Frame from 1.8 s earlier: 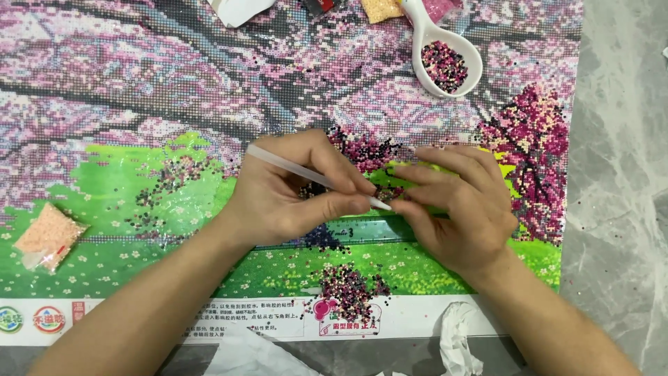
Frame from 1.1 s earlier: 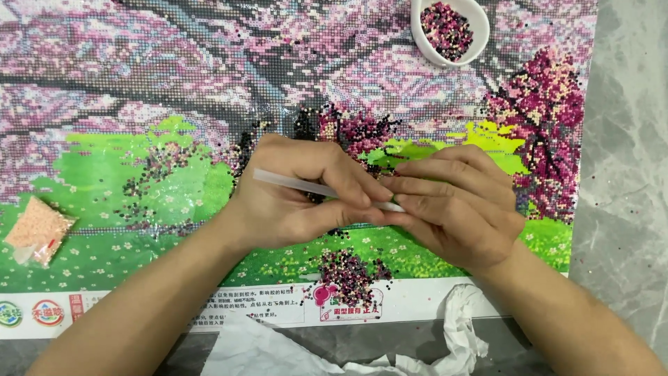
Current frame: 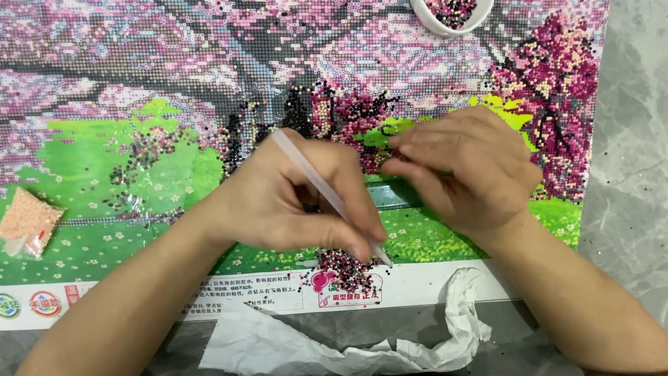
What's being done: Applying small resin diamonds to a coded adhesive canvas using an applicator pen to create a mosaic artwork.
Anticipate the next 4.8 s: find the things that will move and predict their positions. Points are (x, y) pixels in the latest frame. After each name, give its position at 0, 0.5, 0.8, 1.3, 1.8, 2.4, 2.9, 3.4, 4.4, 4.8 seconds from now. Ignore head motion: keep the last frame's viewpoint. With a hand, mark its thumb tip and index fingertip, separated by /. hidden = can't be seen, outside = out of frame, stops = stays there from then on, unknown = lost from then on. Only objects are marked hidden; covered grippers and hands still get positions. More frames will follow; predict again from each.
translucent white applicator pen: (331, 196) (361, 229) (365, 233) (366, 254) (368, 256) (357, 273) (358, 280) (352, 269) (358, 275) (360, 257)
left hand: (367, 258)/(372, 231) (379, 257)/(378, 247) (381, 257)/(377, 247) (389, 266)/(379, 269) (385, 286)/(377, 274) (370, 315)/(377, 297) (371, 312)/(373, 299) (372, 320)/(381, 303) (375, 317)/(380, 302) (377, 308)/(378, 287)
right hand: (378, 162)/(403, 152) (386, 142)/(394, 133) (389, 136)/(392, 134) (386, 142)/(391, 131) (383, 143)/(389, 131) stops

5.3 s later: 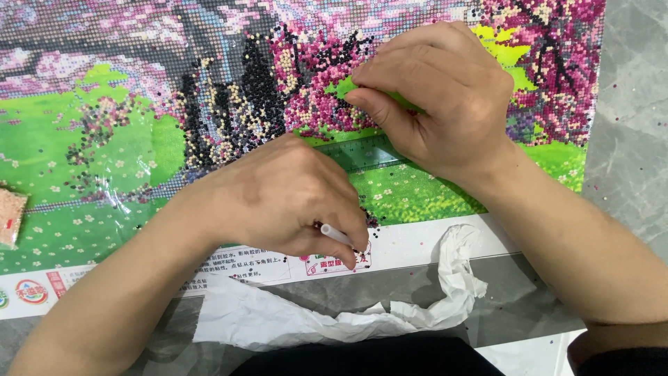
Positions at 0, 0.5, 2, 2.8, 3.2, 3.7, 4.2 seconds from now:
translucent white applicator pen: (340, 238) (343, 239) (333, 224) (230, 67) (293, 40) (317, 44) (320, 41)
left hand: (362, 270)/(358, 253) (362, 272)/(358, 253) (356, 274)/(361, 257) (310, 94)/(290, 70) (342, 43)/(341, 29) (357, 48)/(349, 31) (359, 45)/(349, 28)
right hand: (349, 90)/(356, 77) (349, 90)/(356, 77) (350, 90)/(357, 77) (341, 105)/(359, 92) (366, 89)/(389, 85) (370, 70)/(397, 73) (363, 65)/(386, 65)

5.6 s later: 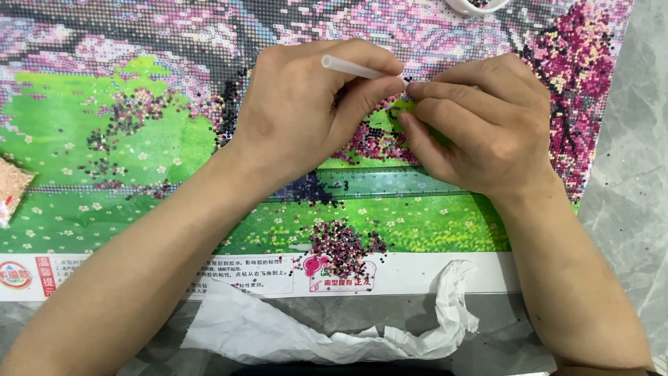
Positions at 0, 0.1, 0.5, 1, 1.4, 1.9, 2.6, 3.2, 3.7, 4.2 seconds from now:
translucent white applicator pen: (361, 71) (361, 71) (364, 72) (365, 75) (362, 73) (352, 59) (358, 154) (364, 185) stops
left hand: (401, 83)/(395, 68) (400, 82)/(395, 69) (402, 81)/(394, 68) (402, 81)/(395, 71) (401, 81)/(394, 75) (392, 61)/(389, 75) (387, 196)/(376, 199) (381, 204)/(349, 201) stops
right hand: (400, 106)/(415, 111) (399, 106)/(416, 111) (401, 104)/(418, 110) (399, 104)/(417, 112) (399, 106)/(417, 111) (399, 106)/(417, 111) (402, 107)/(424, 107) (398, 105)/(419, 99) stops

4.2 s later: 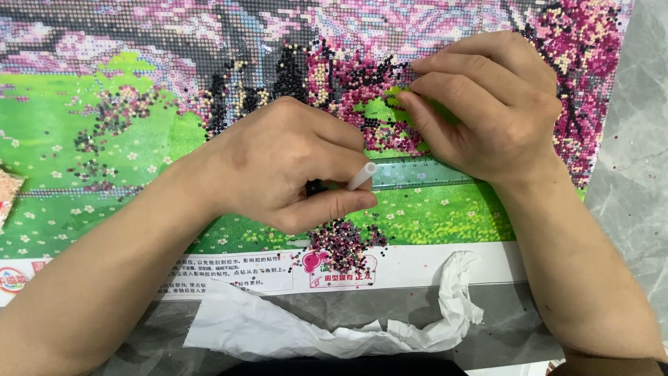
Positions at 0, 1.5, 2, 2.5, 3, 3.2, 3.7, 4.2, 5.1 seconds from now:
translucent white applicator pen: (357, 181) outside (402, 28) (410, 41) (409, 34) (408, 29) (406, 30) (389, 13) (399, 191)
left hand: (377, 198)/(345, 196) (441, 7)/(402, 34) (439, 47)/(412, 52) (437, 52)/(412, 53) (438, 50)/(417, 51) (436, 43)/(411, 46) (435, 52)/(415, 50) (427, 26)/(405, 42) (409, 222)/(369, 209)
right hand: (395, 89)/(417, 85) (399, 113)/(420, 118) (401, 110)/(425, 120) (401, 109)/(425, 116) (408, 101)/(428, 111) (404, 101)/(426, 111) (404, 102)/(425, 110) (400, 101)/(413, 104) (408, 93)/(424, 93)

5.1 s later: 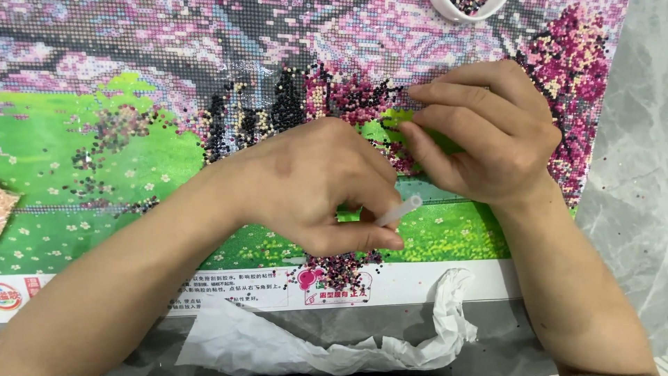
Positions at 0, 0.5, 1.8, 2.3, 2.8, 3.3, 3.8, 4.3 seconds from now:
translucent white applicator pen: (392, 215) (394, 219) (395, 212) (386, 183) (334, 66) (343, 79) (331, 58) (370, 74)
left hand: (402, 248)/(363, 231) (408, 244)/(358, 227) (408, 244)/(370, 231) (415, 235)/(400, 227) (392, 83)/(396, 91) (391, 99)/(400, 102) (379, 70)/(390, 85) (401, 88)/(380, 100)
right hand: (402, 118)/(418, 117) (400, 119)/(417, 121) (401, 118)/(415, 117) (404, 116)/(418, 116) (418, 121)/(436, 127) (402, 145)/(423, 136) (402, 135)/(421, 132) (418, 123)/(397, 126)

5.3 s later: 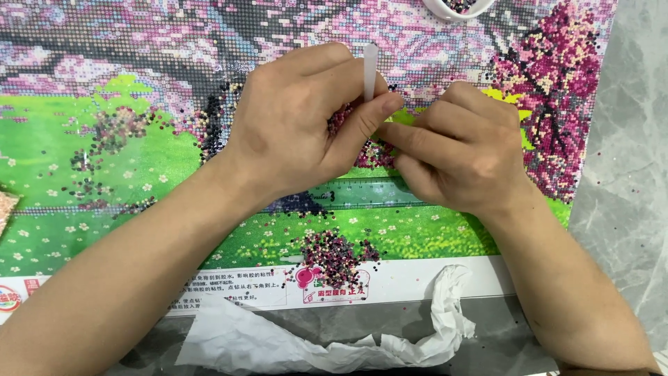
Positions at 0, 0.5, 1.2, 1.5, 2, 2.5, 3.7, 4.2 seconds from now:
translucent white applicator pen: (369, 84) (369, 84) (333, 51) (335, 56) (335, 59) (332, 54) (333, 71) (336, 61)
left hand: (398, 92)/(363, 107) (395, 93)/(363, 106) (366, 48)/(362, 76) (371, 57)/(373, 80) (376, 63)/(369, 90) (379, 68)/(376, 86) (392, 87)/(386, 91) (387, 83)/(385, 92)
right hand: (403, 128)/(381, 127) (397, 132)/(379, 131) (381, 134)/(396, 133) (386, 130)/(391, 129) (390, 125)/(392, 130) (389, 138)/(400, 123) (388, 131)/(397, 122) (385, 139)/(396, 127)

